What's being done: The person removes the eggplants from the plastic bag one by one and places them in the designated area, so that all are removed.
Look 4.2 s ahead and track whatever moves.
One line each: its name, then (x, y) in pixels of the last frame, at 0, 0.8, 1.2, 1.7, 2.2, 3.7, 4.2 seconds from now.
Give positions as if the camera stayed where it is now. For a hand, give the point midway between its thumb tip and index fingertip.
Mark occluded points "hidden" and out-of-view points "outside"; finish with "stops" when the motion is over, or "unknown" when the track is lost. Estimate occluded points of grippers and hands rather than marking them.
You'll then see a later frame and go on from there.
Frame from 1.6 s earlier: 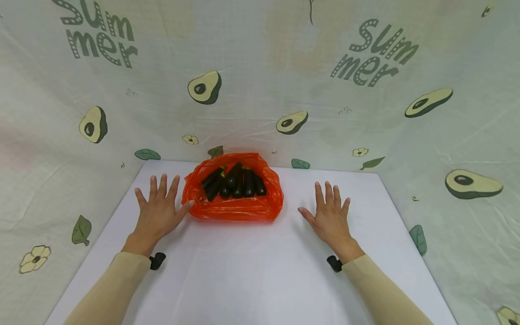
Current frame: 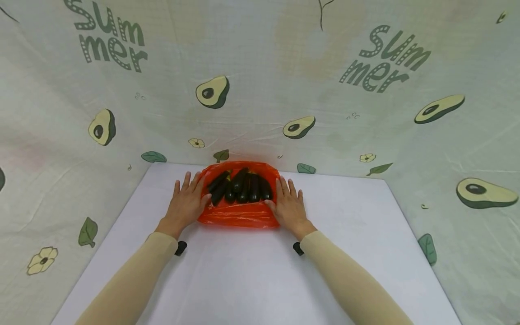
red plastic bag: (241, 197) (264, 211) (269, 222) (270, 221) (270, 224) (271, 222) hidden
dark purple eggplant: (240, 181) (263, 194) (267, 203) stops
dark purple eggplant: (254, 189) (278, 202) (283, 214) stops
dark purple eggplant: (265, 189) (289, 203) (295, 214) (297, 214) (297, 217) (293, 214) (293, 214)
left hand: (205, 188) (223, 202) (226, 213) (232, 207) (230, 214) (232, 205) unknown
right hand: (273, 191) (304, 208) (312, 220) unknown

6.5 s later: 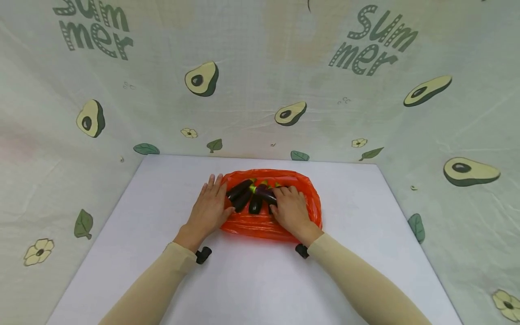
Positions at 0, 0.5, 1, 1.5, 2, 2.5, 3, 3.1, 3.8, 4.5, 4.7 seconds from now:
dark purple eggplant: (267, 195) (280, 188) (295, 177) (305, 172) (332, 167) (333, 183) (325, 188) (323, 189) (323, 192) stops
right hand: (274, 199) (282, 193) (297, 181) (308, 175) (339, 160) (339, 174) (329, 182) (327, 183) (327, 185) stops

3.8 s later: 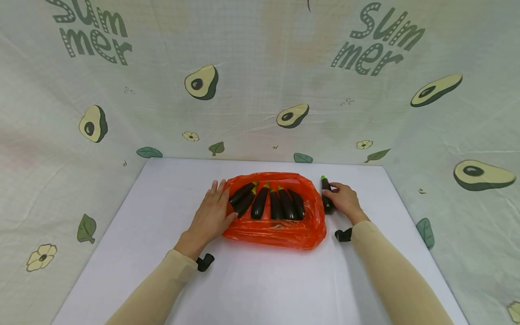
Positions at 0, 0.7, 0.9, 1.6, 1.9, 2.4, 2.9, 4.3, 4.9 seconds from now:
dark purple eggplant: (275, 205) (275, 205) (275, 205) (275, 205) (275, 205) (275, 205) (272, 202) (271, 194) (282, 189)
right hand: (331, 188) (334, 189) (335, 189) (330, 174) (307, 174) (277, 196) (269, 200) (272, 199) (282, 192)

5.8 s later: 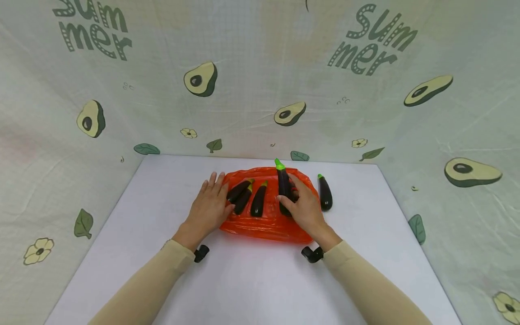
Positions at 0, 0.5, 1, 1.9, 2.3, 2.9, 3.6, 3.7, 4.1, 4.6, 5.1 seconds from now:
dark purple eggplant: (284, 184) (297, 175) (322, 169) (343, 182) (341, 185) (337, 188) stops
right hand: (284, 186) (299, 180) (326, 168) (348, 179) (345, 182) (342, 185) (341, 185) (342, 186) (342, 182) (333, 174) (310, 173)

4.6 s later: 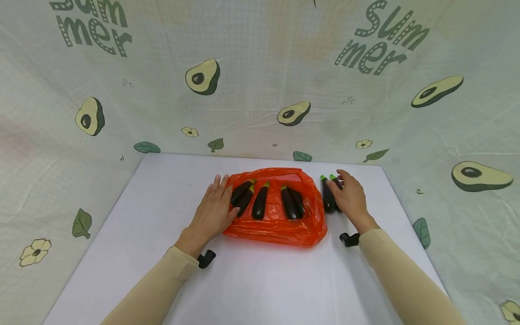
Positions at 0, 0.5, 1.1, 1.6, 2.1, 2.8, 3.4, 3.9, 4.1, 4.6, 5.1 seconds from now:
dark purple eggplant: (288, 203) (288, 203) (286, 198) (282, 201) (281, 200) (277, 193) (287, 190) (294, 185) (298, 182) (305, 176) (317, 177)
right hand: (337, 176) (314, 175) (284, 196) (284, 202) (282, 203) (283, 199) (289, 193) (297, 188) (301, 186) (308, 182) (322, 177)

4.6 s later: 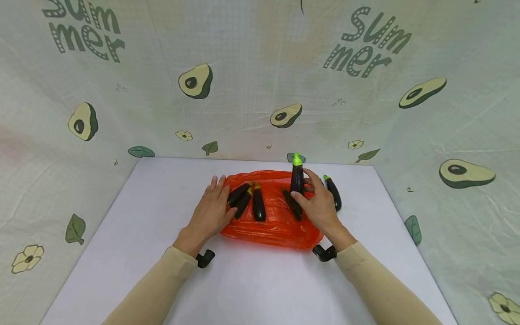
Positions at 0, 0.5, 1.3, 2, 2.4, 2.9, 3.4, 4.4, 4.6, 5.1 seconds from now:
dark purple eggplant: (297, 177) (309, 177) (346, 179) (350, 188) (347, 191) (345, 193) stops
right hand: (300, 182) (314, 177) (353, 175) (357, 185) (353, 188) (350, 189) (350, 188) (318, 175) (296, 182) (286, 202)

